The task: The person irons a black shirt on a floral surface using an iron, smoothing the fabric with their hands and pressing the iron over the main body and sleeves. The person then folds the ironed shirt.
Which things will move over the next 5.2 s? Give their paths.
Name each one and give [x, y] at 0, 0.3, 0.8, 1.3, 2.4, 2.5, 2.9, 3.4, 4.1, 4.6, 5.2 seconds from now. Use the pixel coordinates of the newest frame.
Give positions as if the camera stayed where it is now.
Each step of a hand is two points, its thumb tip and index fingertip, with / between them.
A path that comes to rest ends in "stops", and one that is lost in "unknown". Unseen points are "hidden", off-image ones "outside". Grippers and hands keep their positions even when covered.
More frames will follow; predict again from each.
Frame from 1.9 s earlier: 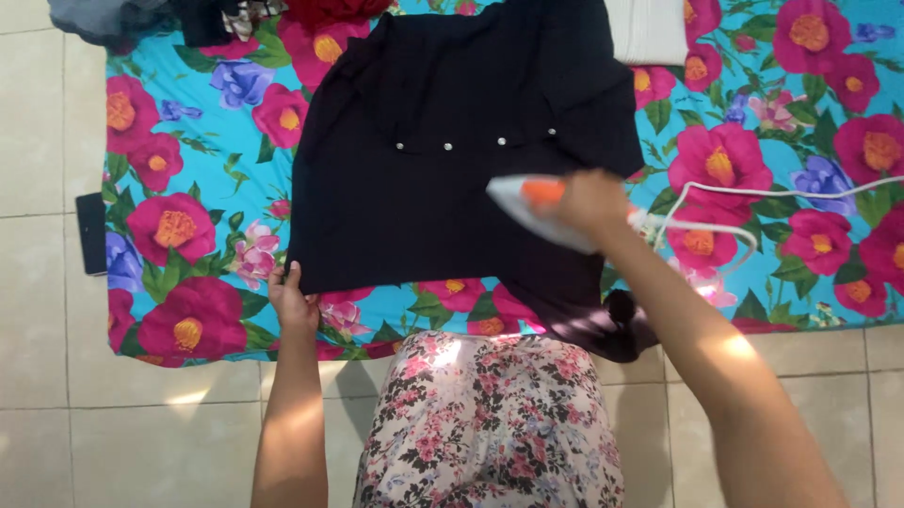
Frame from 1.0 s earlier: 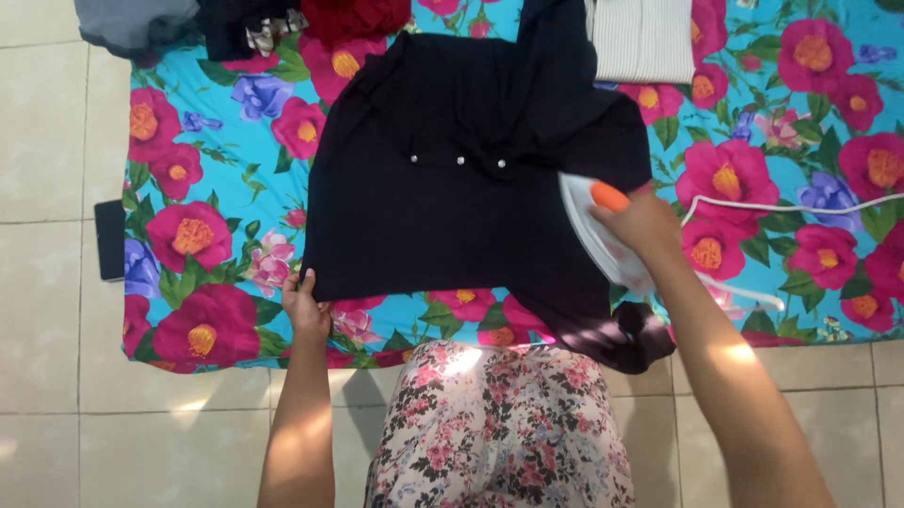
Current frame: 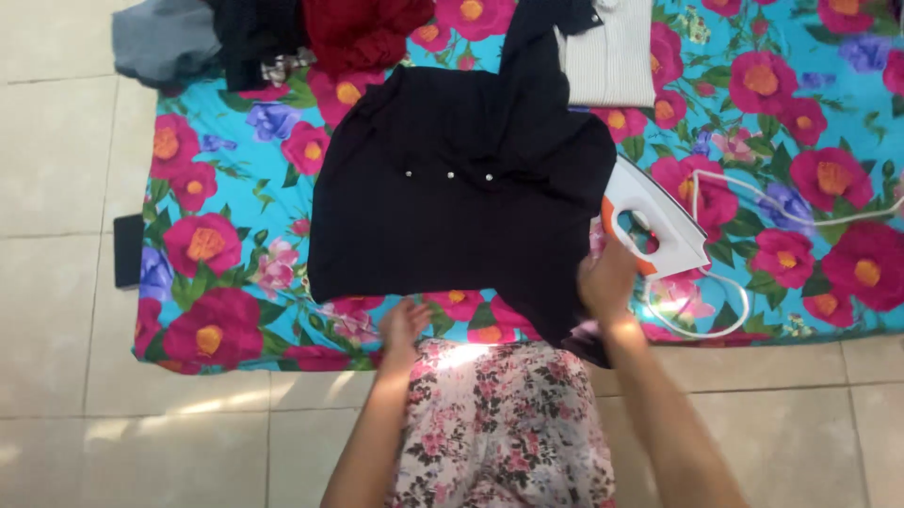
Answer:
black buttoned shirt: [463, 190] [456, 185] [441, 218] [426, 33] [378, 71] [362, 74] [337, 174] [344, 185] [344, 193] stops
white and orange iron: [654, 223] [654, 223] [654, 223] [654, 223] [654, 223] [654, 223] [654, 223] [654, 223] [620, 198] [506, 260] [517, 272]
left hand: [402, 296]/[411, 300] [485, 287]/[497, 286] [472, 226]/[504, 216] [371, 81]/[419, 61] outside [19, 61]/[63, 7] [368, 248]/[382, 234] [387, 255]/[384, 250] [382, 252]/[381, 257] [380, 257]/[379, 261] [381, 264]/[382, 269]
right hand: [586, 258]/[610, 239] [556, 290]/[576, 285] [600, 350]/[584, 336] [617, 106]/[593, 78] [637, 220]/[614, 184] [638, 201]/[620, 169] [578, 253]/[583, 249] [588, 275]/[600, 273] [594, 209]/[615, 203] [495, 262]/[530, 255] [508, 279]/[539, 265]

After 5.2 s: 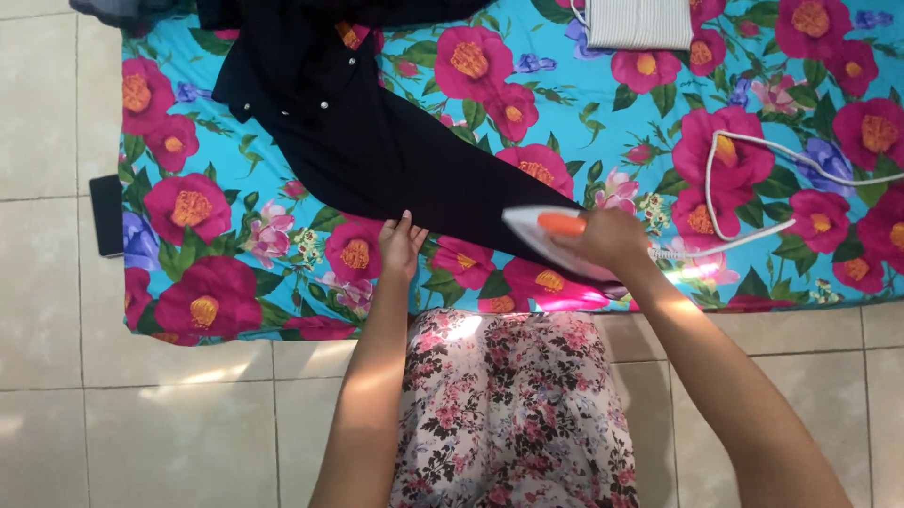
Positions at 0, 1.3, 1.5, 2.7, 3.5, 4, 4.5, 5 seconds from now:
white and orange iron: [568, 240] [576, 236] [568, 244] [548, 254] [547, 249] [555, 264] [553, 261] [553, 250]
right hand: [549, 241]/[582, 228] [560, 239]/[592, 230] [557, 250]/[585, 240] [533, 265]/[561, 250] [530, 261]/[564, 244] [540, 282]/[571, 262] [538, 275]/[566, 257] [535, 255]/[564, 245]

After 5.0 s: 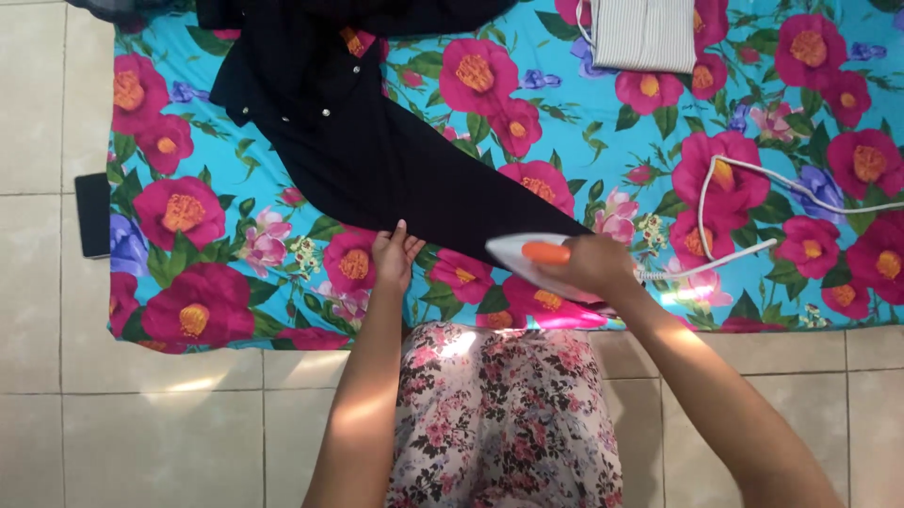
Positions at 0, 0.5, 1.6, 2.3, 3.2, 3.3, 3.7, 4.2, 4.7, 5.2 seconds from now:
black buttoned shirt: [367, 141] [368, 138] [368, 133] [368, 129] [363, 125] [361, 125] [370, 131] [371, 135] [459, 290] [582, 170]
white and orange iron: [551, 264] [500, 201] [591, 233] [610, 246] [612, 292] [649, 263] [696, 215] [666, 193] [688, 213] [688, 213]
left hand: [402, 221]/[403, 228] [404, 218]/[403, 228] [404, 214]/[402, 224] [402, 211]/[403, 222] [397, 211]/[396, 221] [397, 210]/[396, 221] [397, 217]/[395, 231] [350, 192]/[361, 173] [406, 308]/[378, 279] [203, 76]/[85, 71]
right hand: [535, 270]/[563, 260] [479, 198]/[512, 196] [574, 231]/[605, 230] [600, 256]/[628, 241] [604, 295]/[630, 289] [636, 258]/[662, 260] [721, 163]/[711, 191] [688, 162]/[723, 138] [509, 296]/[490, 322] outside

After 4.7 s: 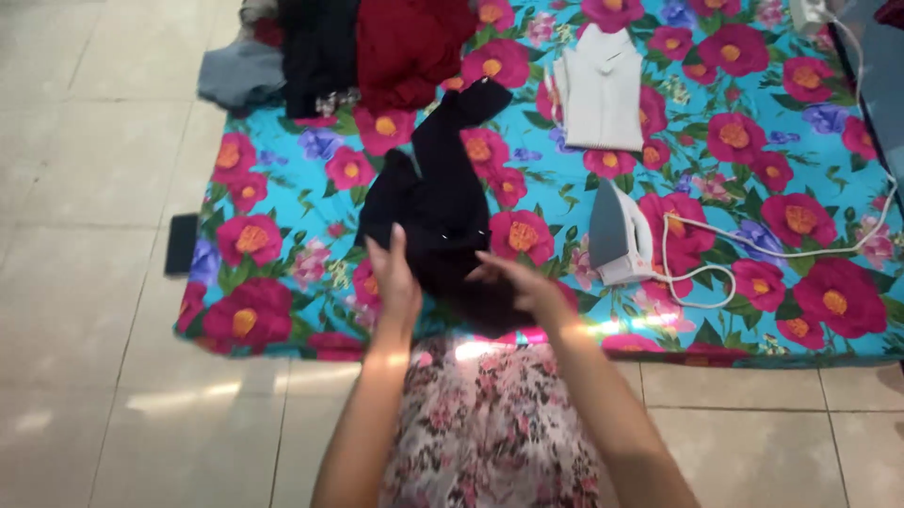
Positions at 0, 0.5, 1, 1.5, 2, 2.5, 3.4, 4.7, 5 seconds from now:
black buttoned shirt: [441, 226] [510, 97] [505, 230] [499, 271] [492, 285] [483, 266] [484, 250] [532, 84] [504, 8]
left hand: [399, 231]/[380, 218] [292, 40]/[228, 37] [350, 277]/[337, 270] [405, 252]/[405, 242] [463, 218]/[459, 200] [415, 173]/[405, 160] [394, 205]/[371, 199] [287, 5]/outside outside
right hand: [483, 253]/[469, 278] [736, 38]/[740, 50] [590, 310]/[601, 305] [565, 250]/[569, 237] [575, 171]/[588, 148] [547, 195]/[563, 191] [589, 169]/[594, 177] outside [702, 12]/[729, 5]

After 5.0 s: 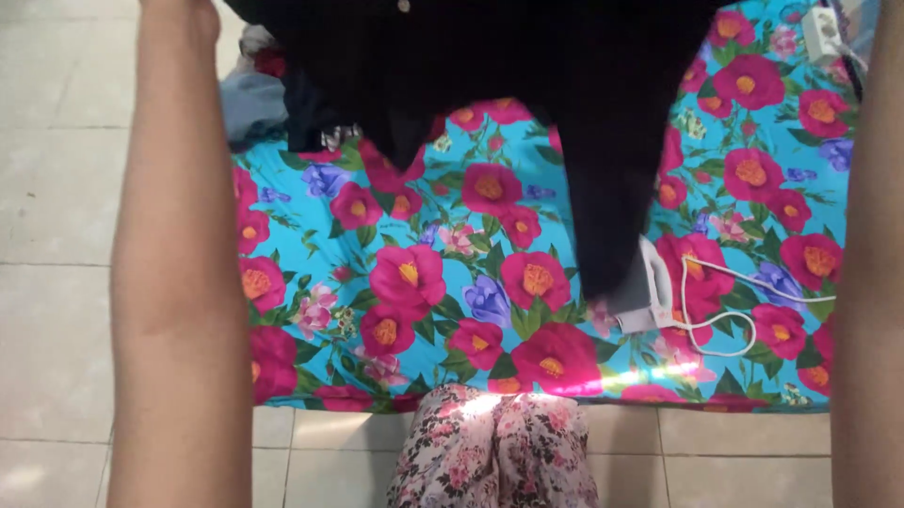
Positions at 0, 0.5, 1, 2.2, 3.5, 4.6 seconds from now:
black buttoned shirt: [508, 56] [484, 187] [485, 217] [484, 260] [473, 251] [471, 247]
white and orange iron: [643, 289] [643, 289] [643, 289] [643, 289] [639, 236] [460, 321]
left hand: [232, 4]/outside [336, 224]/[313, 198] [329, 259]/[304, 231] [339, 275]/[330, 285] [321, 310]/[313, 305] [321, 316]/[285, 313]
right hand: [733, 52]/[765, 43] [596, 230]/[613, 220] [593, 287]/[601, 281] [606, 344]/[622, 349] [638, 248]/[645, 241] [440, 326]/[466, 316]

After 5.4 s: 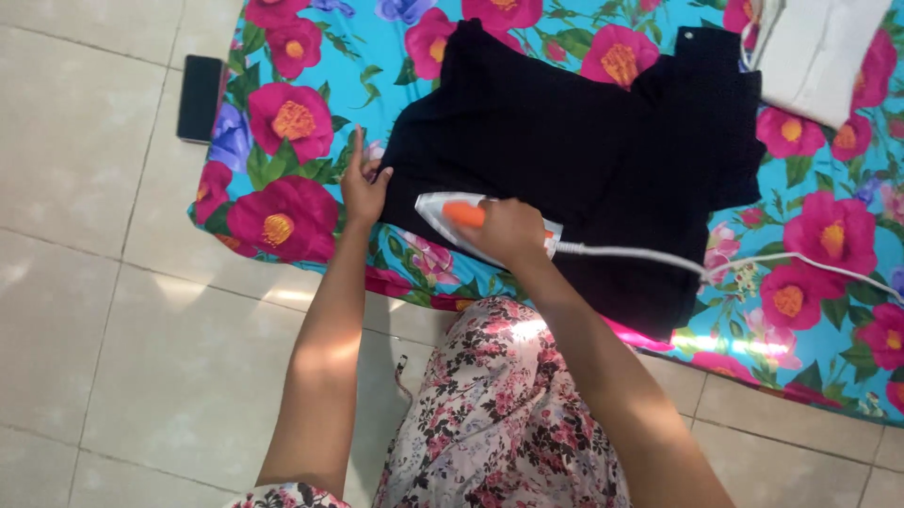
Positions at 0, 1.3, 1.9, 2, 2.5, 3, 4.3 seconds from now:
black buttoned shirt: [572, 162] [579, 179] [579, 179] [579, 179] [579, 179] [579, 179] [552, 174]
white and orange iron: [483, 229] [573, 280] [663, 313] [673, 309] [785, 332] [827, 237] [838, 236]
left hand: [391, 173]/[355, 127] [381, 192]/[368, 168] [517, 241]/[524, 205] [519, 240]/[526, 204] [523, 238]/[528, 202] [523, 237]/[527, 202] [524, 184]/[564, 179]
right hand: [453, 224]/[482, 218] [543, 277]/[575, 276] [640, 300]/[668, 297] [650, 305]/[676, 300] [778, 309]/[777, 317] [882, 226]/[843, 243] [713, 253]/[747, 225]

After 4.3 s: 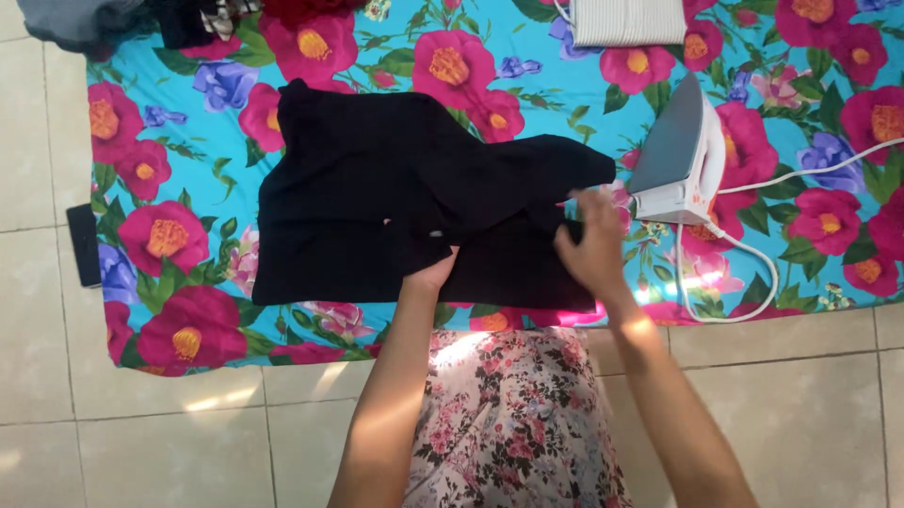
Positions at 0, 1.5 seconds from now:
black buttoned shirt: [417, 198] [443, 199]
left hand: [388, 220]/[423, 200] [299, 235]/[285, 230]
right hand: [560, 227]/[574, 191] [568, 283]/[572, 251]

